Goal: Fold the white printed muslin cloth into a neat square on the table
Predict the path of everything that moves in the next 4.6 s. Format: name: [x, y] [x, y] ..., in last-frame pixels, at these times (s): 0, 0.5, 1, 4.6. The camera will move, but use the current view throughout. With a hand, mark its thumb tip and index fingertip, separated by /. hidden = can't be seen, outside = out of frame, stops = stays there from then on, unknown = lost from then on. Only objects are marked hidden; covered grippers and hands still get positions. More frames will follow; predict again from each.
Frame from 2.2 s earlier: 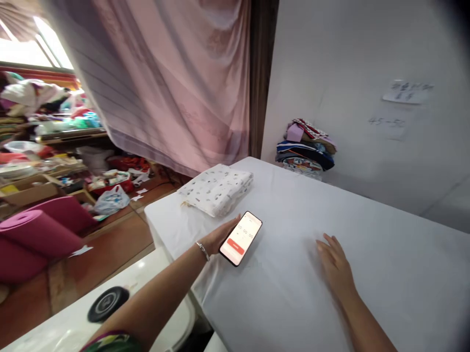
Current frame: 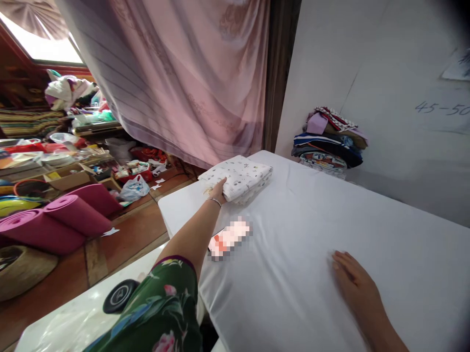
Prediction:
smartphone: [229, 238] [229, 238] [233, 235] [213, 205]
white muslin cloth with small colorful prints: [236, 175] [250, 170] [249, 171] [380, 275]
folded white cloth with gray spots: [249, 193] [263, 187] [268, 181] [268, 181]
left hand: [228, 177]/[231, 177] [240, 177]/[240, 184] [238, 246]/[229, 220] outside/[383, 314]
right hand: [335, 267]/[331, 258] [334, 270]/[331, 260] [335, 267]/[330, 259] [453, 318]/[412, 299]

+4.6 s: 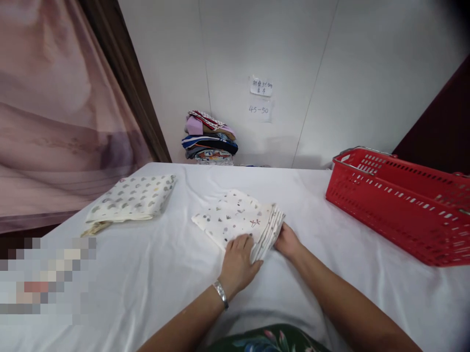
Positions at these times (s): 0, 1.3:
white muslin cloth with small colorful prints: [239, 221] [254, 258]
left hand: [260, 261]/[257, 239] [157, 260]/[154, 267]
right hand: [276, 217]/[266, 220] [334, 234]/[333, 227]

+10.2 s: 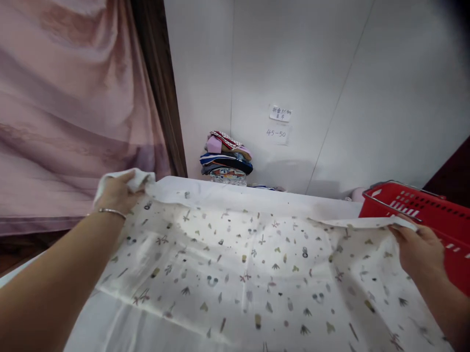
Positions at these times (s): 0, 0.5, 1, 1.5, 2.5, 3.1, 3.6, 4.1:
white muslin cloth with small colorful prints: hidden [251, 241] [250, 250] [249, 234] [237, 253] [232, 250] [238, 252] [243, 254]

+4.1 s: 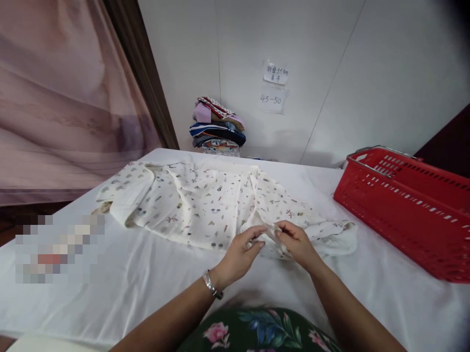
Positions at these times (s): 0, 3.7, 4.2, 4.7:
white muslin cloth with small colorful prints: [229, 208] [247, 229] [267, 193] [271, 216]
left hand: [264, 243]/[269, 232] [252, 210]/[255, 210] [257, 134]/[256, 137] [277, 173]/[271, 180]

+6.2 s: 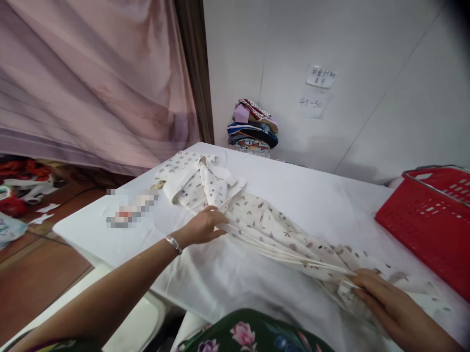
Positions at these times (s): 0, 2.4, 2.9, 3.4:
white muslin cloth with small colorful prints: [268, 231] [270, 229] [271, 232] [330, 259]
left hand: [225, 231]/[229, 225] [231, 207]/[226, 207] [234, 208]/[236, 205] [306, 221]/[303, 223]
right hand: [354, 296]/[345, 283] [386, 264]/[381, 256] unknown

